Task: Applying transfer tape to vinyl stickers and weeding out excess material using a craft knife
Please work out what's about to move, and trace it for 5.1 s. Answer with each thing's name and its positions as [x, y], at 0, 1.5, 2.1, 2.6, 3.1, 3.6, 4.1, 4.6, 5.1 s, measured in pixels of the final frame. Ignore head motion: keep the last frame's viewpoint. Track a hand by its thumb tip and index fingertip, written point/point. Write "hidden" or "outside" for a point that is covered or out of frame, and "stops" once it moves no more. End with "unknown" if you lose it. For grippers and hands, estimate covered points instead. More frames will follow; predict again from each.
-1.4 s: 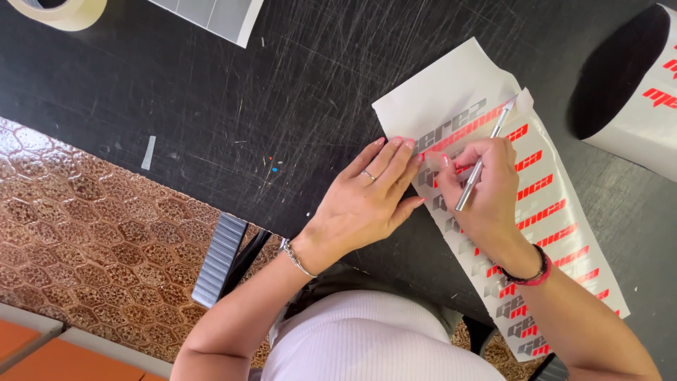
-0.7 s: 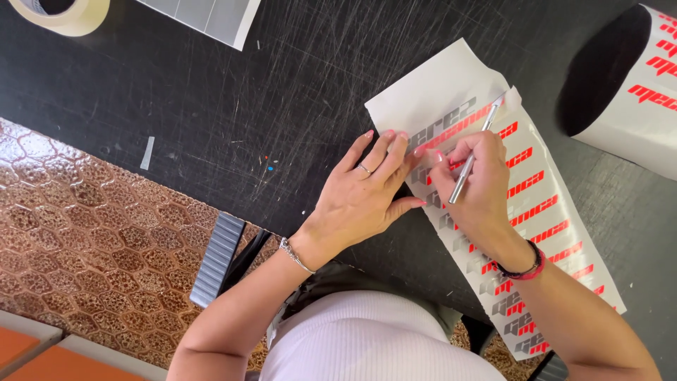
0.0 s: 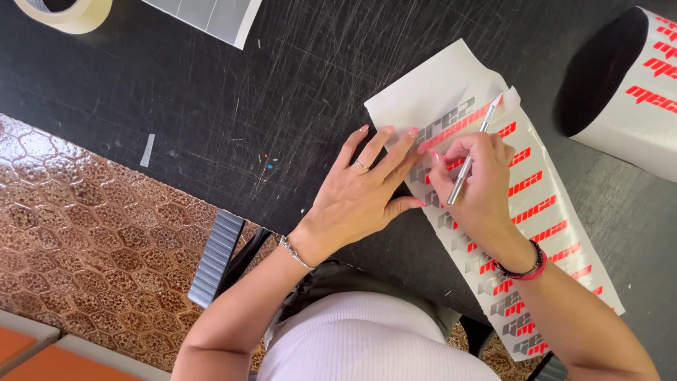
silver craft knife: [475, 149] [488, 144] [489, 139] [488, 139] [516, 131] [503, 137] [508, 126] [514, 121] [521, 116]
left hand: [427, 201]/[420, 147] [425, 197]/[412, 146] [436, 198]/[423, 144] [438, 201]/[427, 140] [438, 201]/[431, 139] [439, 200]/[433, 140] [442, 202]/[434, 139] [444, 206]/[439, 141] [445, 207]/[438, 141]
right hand: [433, 159]/[452, 158] [452, 157]/[470, 153] [454, 158]/[465, 153] [452, 156]/[466, 150] [480, 150]/[495, 136] [483, 134]/[483, 138] [453, 141]/[486, 132] [454, 136]/[488, 128] [463, 130]/[493, 125]

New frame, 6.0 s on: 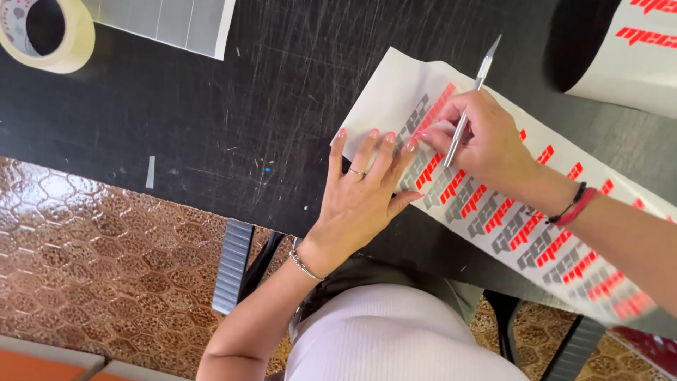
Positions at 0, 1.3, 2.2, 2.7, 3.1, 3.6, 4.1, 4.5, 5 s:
white sheet of red and grey vinyl logos: [501, 187] [510, 156] [510, 156] [510, 156] [510, 156] [510, 156] [510, 156] [514, 151] [509, 152]
silver craft knife: [472, 102] [482, 78] [507, 67] [518, 58] [526, 53] [530, 45] [543, 32] [547, 28] [554, 27]
strip of translucent transfer tape: [436, 114] [432, 102] [438, 95] [441, 94] [443, 90] [447, 89] [450, 86] [453, 86] [461, 79]
left hand: [424, 192]/[413, 142] [421, 180]/[411, 137] [445, 174]/[423, 115] [443, 173]/[421, 118] [442, 171]/[421, 120] [452, 167]/[424, 113] [453, 166]/[425, 111] [429, 175]/[421, 105] [440, 156]/[425, 105]
right hand: [424, 133]/[445, 115] [442, 117]/[454, 108] [443, 98]/[474, 82] [452, 87]/[485, 73] [462, 78]/[493, 64] [457, 73]/[490, 63] [480, 56]/[505, 47] [474, 55]/[511, 39] [477, 40]/[518, 34]

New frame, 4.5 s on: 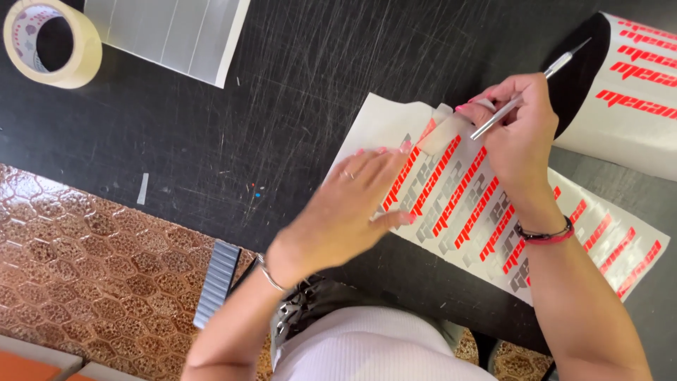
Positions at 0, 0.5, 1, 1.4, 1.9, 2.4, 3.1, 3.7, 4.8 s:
white sheet of red and grey vinyl logos: [494, 203] [490, 201] [491, 201] [491, 201] [491, 201] [491, 201] [491, 201] [491, 201] [437, 156]
silver craft knife: [530, 90] [537, 89] [550, 90] [560, 93] [563, 91] [573, 93] [580, 91] [611, 89] hidden
strip of translucent transfer tape: [441, 132] [449, 126] [456, 121] [462, 119] [470, 115] [477, 112] [484, 110] [550, 75] hidden
left hand: [412, 218]/[409, 151] [425, 199]/[414, 148] [426, 192]/[418, 138] [422, 187]/[418, 141] [430, 185]/[433, 127] [436, 182]/[429, 127] [438, 187]/[431, 119] [432, 181]/[430, 122] [393, 109]/[394, 12]
right hand: [463, 105]/[497, 96] [466, 92]/[504, 91] [486, 89]/[516, 89] [495, 86]/[528, 86] [498, 86]/[531, 83] [511, 84]/[546, 80] [516, 82]/[555, 77] [582, 63]/[606, 70] unknown

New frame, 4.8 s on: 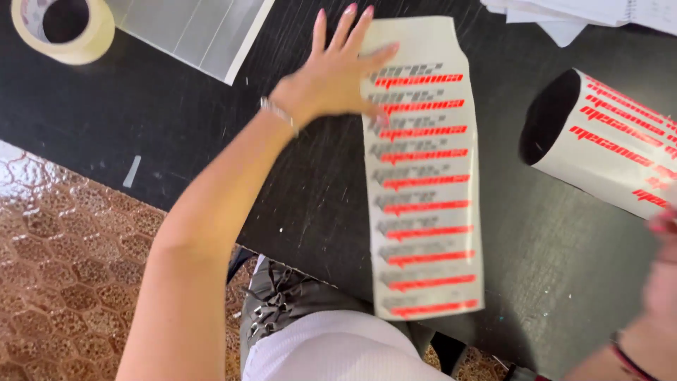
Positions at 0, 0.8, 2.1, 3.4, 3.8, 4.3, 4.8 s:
white sheet of red and grey vinyl logos: [422, 167] [422, 135] [422, 135] [415, 129] [408, 131] stops
silver craft knife: hidden [570, 152] [541, 148] [544, 190] [468, 213] [460, 202] [463, 198]
strip of translucent transfer tape: hidden [549, 116] [547, 120] [537, 126] stops
left hand: [387, 123]/[395, 42] [374, 12]/outside [394, 53]/[396, 9] [443, 194]/[466, 135] [440, 195]/[447, 147] [444, 188]/[448, 136] [440, 189]/[446, 146]

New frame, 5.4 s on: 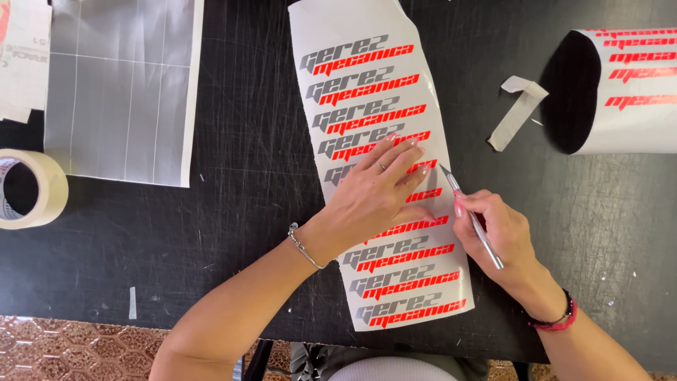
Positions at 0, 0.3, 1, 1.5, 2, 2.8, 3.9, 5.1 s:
silver craft knife: [471, 216] [468, 213] [468, 214] [473, 215] [495, 206] [471, 105] [463, 108] [461, 219]
left hand: [434, 215]/[426, 168] [433, 215]/[426, 169] [434, 216]/[425, 170] [436, 217]/[427, 170] [435, 211]/[437, 166] [434, 202]/[422, 163] [426, 199]/[414, 158] [424, 193]/[419, 158]
right hand: [460, 208]/[462, 206] [457, 208]/[459, 207] [456, 208]/[457, 207] [461, 205]/[464, 206] [484, 194]/[486, 191] [464, 101]/[449, 125] [450, 109]/[445, 138] [445, 202]/[452, 198]

